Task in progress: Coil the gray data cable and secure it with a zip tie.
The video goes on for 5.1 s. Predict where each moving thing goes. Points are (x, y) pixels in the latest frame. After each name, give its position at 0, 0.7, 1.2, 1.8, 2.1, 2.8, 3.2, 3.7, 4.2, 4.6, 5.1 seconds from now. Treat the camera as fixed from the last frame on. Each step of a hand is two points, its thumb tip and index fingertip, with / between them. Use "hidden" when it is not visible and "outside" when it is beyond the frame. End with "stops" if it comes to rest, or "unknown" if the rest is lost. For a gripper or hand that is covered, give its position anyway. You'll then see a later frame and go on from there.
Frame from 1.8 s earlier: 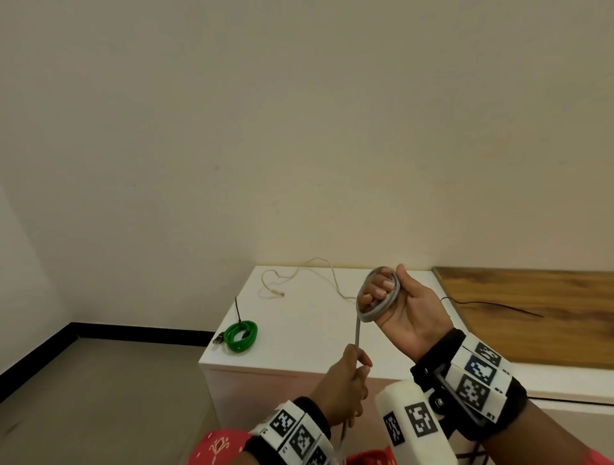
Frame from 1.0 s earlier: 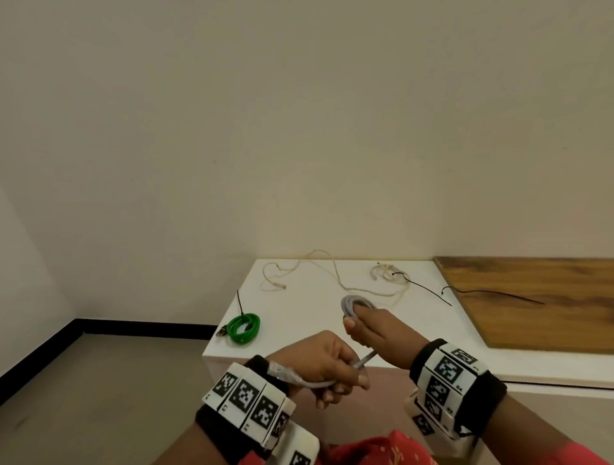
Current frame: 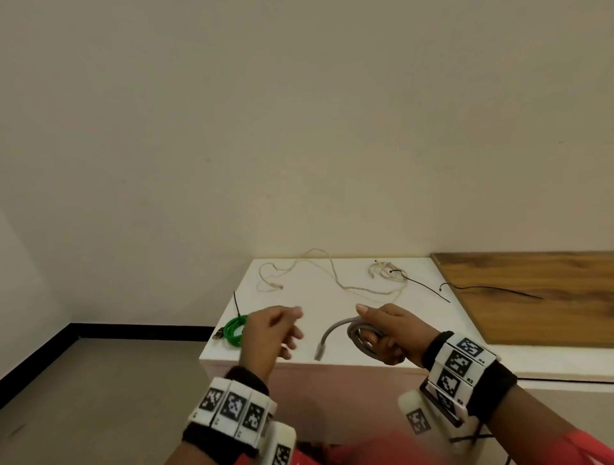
gray data cable: (363, 337) (360, 338) (373, 337) (368, 336) (368, 320) (364, 306) (357, 306) (356, 320) (357, 327) (363, 314) (345, 321)
black zip tie: (491, 288) (491, 288) (491, 288) (491, 288) (491, 288) (454, 285) (429, 282) (366, 320) (365, 326) (348, 314) (372, 365)
left hand: (296, 311)/(302, 318) (352, 325)/(355, 331) (353, 329)/(371, 340) (348, 320)/(364, 337) (347, 303)/(359, 315) (346, 293)/(358, 303) (342, 293)/(352, 303) (341, 303)/(351, 319) (346, 310)/(354, 326) (350, 315)/(339, 300) (332, 308)/(333, 314)
right hand: (355, 303)/(376, 339) (351, 289)/(358, 332) (371, 286)/(371, 324) (380, 294)/(371, 327) (394, 293)/(381, 313) (460, 291)/(460, 288) (440, 283)/(439, 288) (375, 319)/(376, 325) (375, 329)/(379, 335) (361, 322)/(363, 330) (351, 336)/(346, 331)

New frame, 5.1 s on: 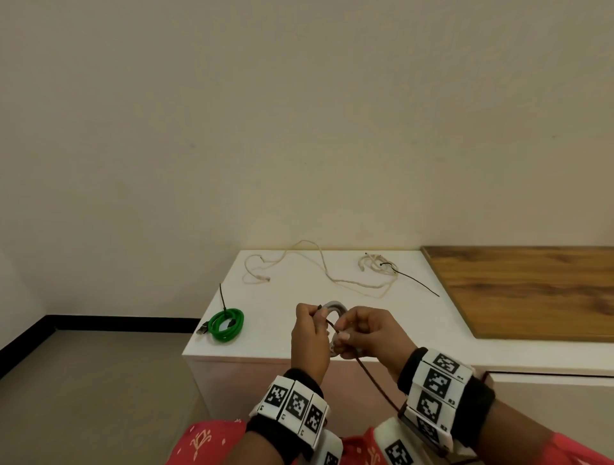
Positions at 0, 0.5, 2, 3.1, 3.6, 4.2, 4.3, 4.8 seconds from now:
gray data cable: (335, 318) (340, 337) (351, 349) (349, 353) (350, 355) (368, 362) (371, 365) (382, 402)
black zip tie: (363, 366) (346, 341) (371, 372) (371, 375) (372, 378) (380, 380) (377, 375) (410, 319)
left hand: (321, 305)/(323, 311) (327, 310)/(329, 323) (337, 317)/(340, 330) (340, 323)/(339, 335) (341, 322)/(341, 336) (364, 347)/(363, 350) (369, 349)/(368, 352) (378, 370)/(377, 385)
right hand: (341, 335)/(335, 330) (356, 357)/(346, 349) (367, 344)/(365, 355) (367, 343)/(367, 356) (368, 346)/(369, 358) (365, 337)/(371, 355) (368, 327)/(373, 343) (420, 266)/(422, 277)

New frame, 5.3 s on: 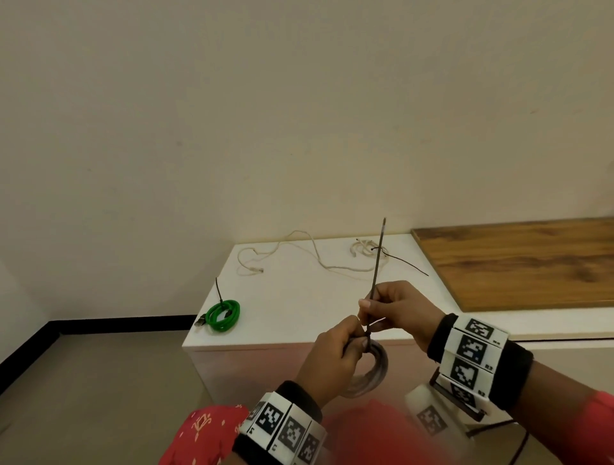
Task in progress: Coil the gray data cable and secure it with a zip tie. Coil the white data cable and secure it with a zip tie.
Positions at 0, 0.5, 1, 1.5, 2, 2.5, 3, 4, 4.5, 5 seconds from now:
gray data cable: (366, 369) (374, 373) (388, 372) (367, 351) (301, 322) (264, 311) stops
white data cable: (323, 267) (323, 267) (323, 267) (323, 267) (323, 267) (323, 267) (323, 267) (328, 269) (330, 275) (355, 309)
black zip tie: (375, 278) (362, 264) (384, 272) (369, 255) (287, 278) (262, 280) (257, 276) (260, 281) stops
left hand: (367, 336)/(366, 347) (366, 341)/(369, 349) (388, 346)/(378, 349) (356, 319)/(360, 307) (296, 295)/(293, 301) (250, 314)/(256, 297) (266, 295)/(265, 283) (239, 254)/(243, 252) (283, 240)/(296, 234) (347, 272)/(351, 276)
right hand: (356, 300)/(365, 312) (346, 296)/(361, 306) (366, 285)/(379, 298) (343, 291)/(357, 301) (309, 316)/(312, 313) (278, 315)/(278, 313) (317, 273)/(314, 273) (306, 281)/(303, 281) (310, 252)/(306, 245) (358, 276)/(349, 292)

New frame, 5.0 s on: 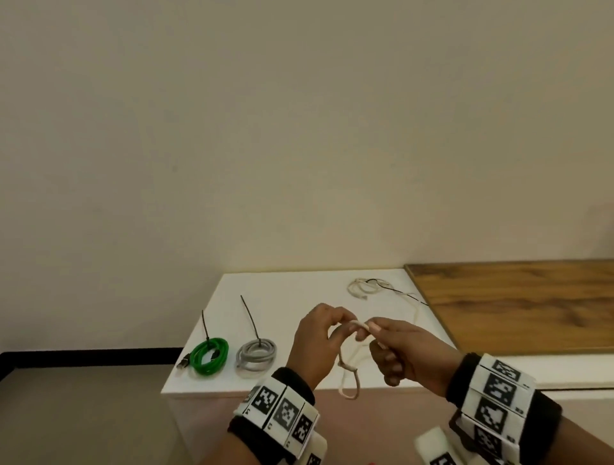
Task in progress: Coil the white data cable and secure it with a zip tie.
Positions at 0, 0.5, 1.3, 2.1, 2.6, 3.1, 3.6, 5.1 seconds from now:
white data cable: (353, 353) (356, 327) (362, 377) (372, 357) (389, 379) (380, 358) (392, 361) (381, 365)
black zip tie: (400, 291) (400, 291) (400, 291) (400, 291) (418, 331) (362, 299) stops
left hand: (354, 319)/(358, 323) (352, 311)/(356, 323) (390, 375)/(363, 359) (362, 320)/(363, 317) (393, 323)/(392, 326) (380, 326)/(375, 328) (371, 316)/(366, 342) (381, 353)/(339, 364)
right hand: (367, 325)/(358, 344) (386, 299)/(383, 305) (365, 353)/(369, 368) (390, 347)/(403, 356) (392, 359)/(398, 361) (388, 350)/(402, 364) (407, 318)/(412, 342) (393, 333)/(421, 372)

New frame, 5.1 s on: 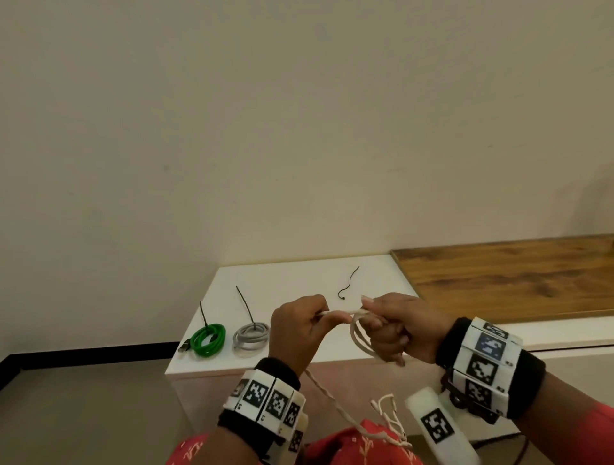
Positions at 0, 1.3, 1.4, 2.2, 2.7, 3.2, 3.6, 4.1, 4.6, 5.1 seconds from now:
white data cable: (363, 335) (352, 334) (342, 342) (371, 293) (363, 315) (339, 356) (351, 347) (356, 314) (355, 318) (349, 361)
left hand: (349, 309)/(319, 326) (349, 355)/(332, 361) (347, 346)/(316, 352) (336, 363)/(347, 358) (367, 405)/(368, 381) (327, 336)/(314, 350) (323, 338)/(320, 367) (351, 397)/(354, 389) (352, 381)/(344, 376) (318, 371)/(305, 374)
right hand: (359, 293)/(381, 321) (346, 331)/(357, 350) (336, 337)/(350, 361) (388, 258)/(378, 268) (345, 327)/(362, 337) (335, 345)/(342, 374) (354, 306)/(356, 335) (371, 284)/(358, 295) (345, 335)/(347, 343) (336, 368)/(364, 376)

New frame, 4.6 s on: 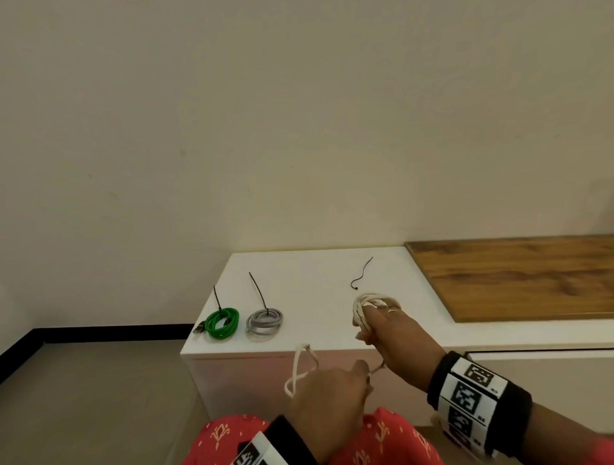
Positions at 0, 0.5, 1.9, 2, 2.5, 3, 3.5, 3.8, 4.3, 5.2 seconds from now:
white data cable: (372, 309) (366, 351) (385, 325) (383, 325) (385, 321) (406, 303) (391, 321) (385, 318) (380, 293) (378, 341)
left hand: (368, 371)/(360, 366) (334, 360)/(320, 362) (315, 349)/(316, 329) (329, 340)/(324, 310) (337, 317)/(336, 332) (255, 322)/(264, 328) (289, 310)/(275, 284) (347, 319)/(355, 334) (401, 378)/(375, 360) (327, 334)/(321, 348)
right hand: (362, 325)/(364, 333) (353, 357)/(381, 367) (381, 292)/(397, 317) (379, 294)/(393, 319) (379, 290)/(393, 316) (414, 279)/(416, 294) (389, 286)/(400, 308) (386, 285)/(392, 304) (382, 268)/(372, 280) (369, 301)/(386, 336)

